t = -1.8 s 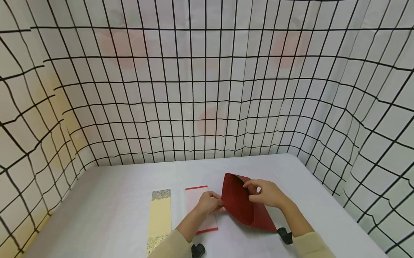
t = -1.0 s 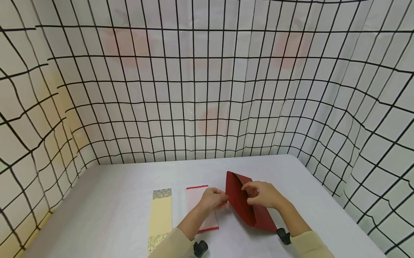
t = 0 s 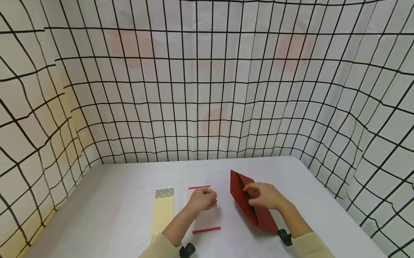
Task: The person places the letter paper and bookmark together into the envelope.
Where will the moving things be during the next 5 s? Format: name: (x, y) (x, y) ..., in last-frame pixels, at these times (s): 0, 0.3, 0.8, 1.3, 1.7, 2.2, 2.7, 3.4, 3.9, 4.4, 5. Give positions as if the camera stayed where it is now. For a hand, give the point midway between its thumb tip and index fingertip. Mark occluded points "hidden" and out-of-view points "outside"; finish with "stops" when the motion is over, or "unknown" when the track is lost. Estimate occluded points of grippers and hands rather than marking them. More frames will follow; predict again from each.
white letter paper with red edges: (205, 213) (205, 213) (205, 213) (205, 213) (205, 208) (205, 207) (204, 205) (202, 202) (211, 195) (223, 194) (233, 191)
left hand: (219, 195) (204, 196) (192, 200) (193, 202) (192, 202) (192, 202) (194, 199) (192, 193) (200, 187) (211, 185) (222, 183)

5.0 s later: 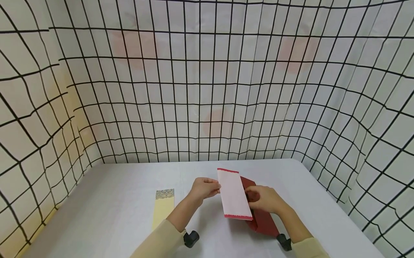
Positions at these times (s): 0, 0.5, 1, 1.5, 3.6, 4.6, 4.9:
white letter paper with red edges: (234, 193) (234, 195) (239, 198) (242, 198) (246, 206) stops
left hand: (222, 185) (223, 186) (229, 187) (235, 188) (245, 202) (239, 195) (234, 198)

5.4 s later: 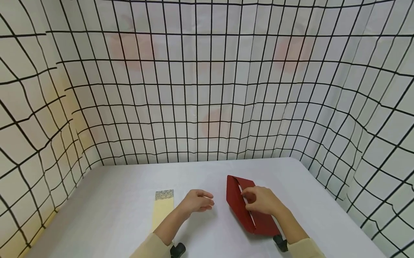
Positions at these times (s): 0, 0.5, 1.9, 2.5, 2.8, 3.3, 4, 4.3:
cream bookmark with patterned ends: (162, 215) (162, 215) (163, 218) (161, 219) (161, 217) (165, 214) (181, 214) (190, 211)
left hand: (216, 198) (193, 198) (159, 210) (159, 210) (160, 207) (161, 203) (176, 203) (185, 200)

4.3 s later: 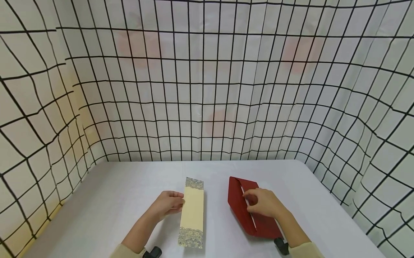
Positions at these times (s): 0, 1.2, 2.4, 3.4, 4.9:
cream bookmark with patterned ends: (193, 210) (229, 206) (238, 205) (241, 204) (243, 205)
left hand: (188, 199) (222, 195) (230, 196) (232, 194) (234, 197)

